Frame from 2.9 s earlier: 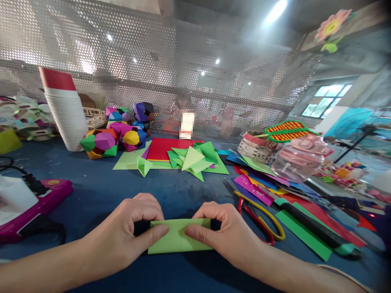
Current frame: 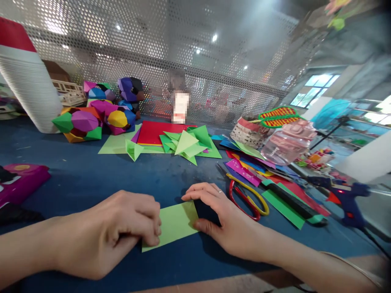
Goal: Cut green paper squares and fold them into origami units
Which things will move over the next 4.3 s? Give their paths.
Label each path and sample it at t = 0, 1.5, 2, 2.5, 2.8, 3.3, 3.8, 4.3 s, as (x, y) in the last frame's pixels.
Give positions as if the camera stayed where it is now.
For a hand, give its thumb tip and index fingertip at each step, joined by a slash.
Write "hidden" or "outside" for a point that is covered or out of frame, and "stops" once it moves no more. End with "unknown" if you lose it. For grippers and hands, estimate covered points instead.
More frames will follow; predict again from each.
scissors with red and yellow handles: (242, 192) (177, 225) (212, 211) (183, 221) (121, 248) (156, 238) (228, 213) (250, 196)
right hand: (192, 222)/(184, 202) (164, 215)/(170, 206) (196, 205)/(200, 194) (171, 203)/(179, 202) (110, 226)/(136, 217) (149, 212)/(156, 209) (210, 197)/(214, 194) (242, 185)/(237, 174)

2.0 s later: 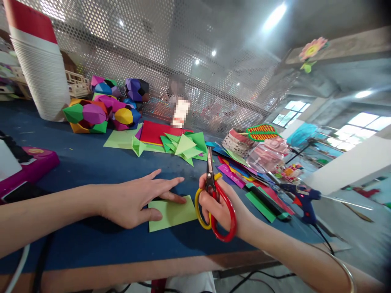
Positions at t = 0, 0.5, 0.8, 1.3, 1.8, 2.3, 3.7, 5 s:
light green paper square: (173, 212) (173, 212) (173, 212) (173, 212) (173, 212) (173, 212) (174, 211) (174, 187)
scissors with red and yellow handles: (213, 198) (197, 200) (166, 208) (179, 209) (222, 199) (236, 192) stops
left hand: (160, 215)/(190, 183) (159, 204)/(190, 188) (153, 204)/(182, 201) (151, 202)/(185, 201) (162, 200)/(189, 184) (159, 201)/(188, 182) (164, 212)/(171, 201) (157, 183)/(174, 179)
right hand: (197, 195)/(200, 187) (181, 191)/(185, 192) (140, 200)/(153, 199) (162, 196)/(166, 195) (208, 190)/(211, 188) (231, 184)/(228, 176) (182, 203)/(186, 196) (192, 183)/(184, 183)

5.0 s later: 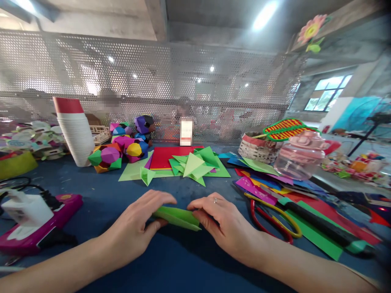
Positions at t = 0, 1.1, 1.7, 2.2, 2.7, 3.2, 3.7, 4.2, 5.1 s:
light green paper square: (179, 218) (177, 221) (170, 218) (168, 218) (169, 215) (169, 217) (170, 220) (174, 216) (177, 220)
left hand: (160, 215)/(177, 208) (165, 239)/(169, 250) (166, 252)/(167, 263) (166, 248)/(168, 259) (168, 254)/(169, 259) (166, 258)/(182, 257) unknown
right hand: (195, 212)/(188, 212) (193, 248)/(185, 245) (184, 241)/(189, 242) (179, 231)/(189, 234) (179, 232)/(190, 233) (181, 232)/(187, 228) (176, 239)/(183, 220) (192, 228)/(188, 224) (192, 254)/(169, 254)

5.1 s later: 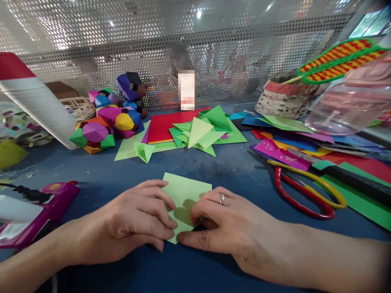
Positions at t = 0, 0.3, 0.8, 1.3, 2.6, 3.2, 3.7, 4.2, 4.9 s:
left hand: (165, 240)/(174, 244) (166, 231)/(173, 233) (161, 215)/(168, 236) (178, 215)/(177, 228) (183, 219)/(181, 215) (182, 216)/(171, 209) (178, 216)/(175, 199) (181, 216)/(176, 167) (158, 189)/(168, 166)
right hand: (205, 239)/(177, 242) (205, 238)/(181, 241) (207, 243)/(179, 242) (209, 251)/(178, 248) (213, 228)/(189, 236) (213, 230)/(189, 238) (207, 235)/(178, 236) (196, 248)/(169, 243) (197, 252)/(171, 245)

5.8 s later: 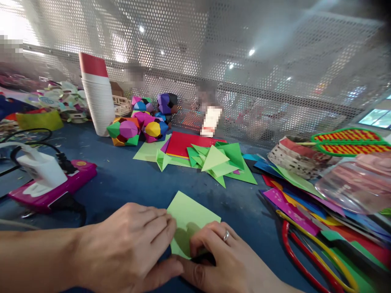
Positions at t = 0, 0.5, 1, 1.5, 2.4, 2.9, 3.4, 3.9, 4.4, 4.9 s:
light green paper square: (189, 223) (194, 226) (192, 222) (207, 226) (200, 235) (196, 228) (195, 227) (197, 223) (194, 223) (198, 224)
left hand: (182, 261)/(176, 235) (189, 270)/(181, 223) (169, 239)/(185, 230) (160, 227)/(188, 224) (186, 286)/(191, 270) (187, 279)/(195, 269) (182, 273)/(191, 263) outside/(206, 277) outside outside
right hand: (179, 261)/(191, 255) (237, 238)/(207, 217) (225, 225)/(204, 211) (225, 228)/(223, 239) (221, 262)/(208, 257) (199, 236)/(212, 240) (202, 234)/(212, 241) (197, 236)/(212, 241) (198, 235)/(207, 233) (204, 232)/(202, 208)

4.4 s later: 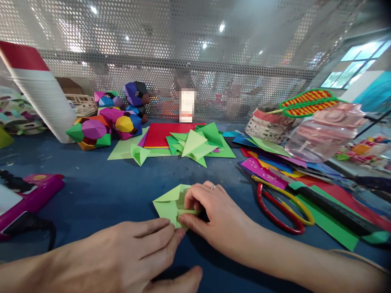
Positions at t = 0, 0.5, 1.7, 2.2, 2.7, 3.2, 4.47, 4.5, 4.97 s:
light green paper square: (176, 207) (179, 206) (192, 223) (195, 212) (193, 225) (192, 223) (182, 224) stops
left hand: (166, 285)/(199, 270) (161, 280)/(197, 270) (184, 254)/(183, 242) (183, 243)/(185, 226) (170, 240)/(181, 232) (166, 246)/(181, 237) (175, 283)/(187, 265) (176, 282)/(187, 267) (174, 283)/(188, 275)
right hand: (183, 216)/(190, 211) (188, 212)/(183, 191) (193, 197)/(188, 196) (202, 193)/(192, 201) (200, 201)/(191, 214) (202, 206)/(191, 218) (198, 232)/(200, 237) (196, 229)/(199, 234) (183, 227)/(191, 227)

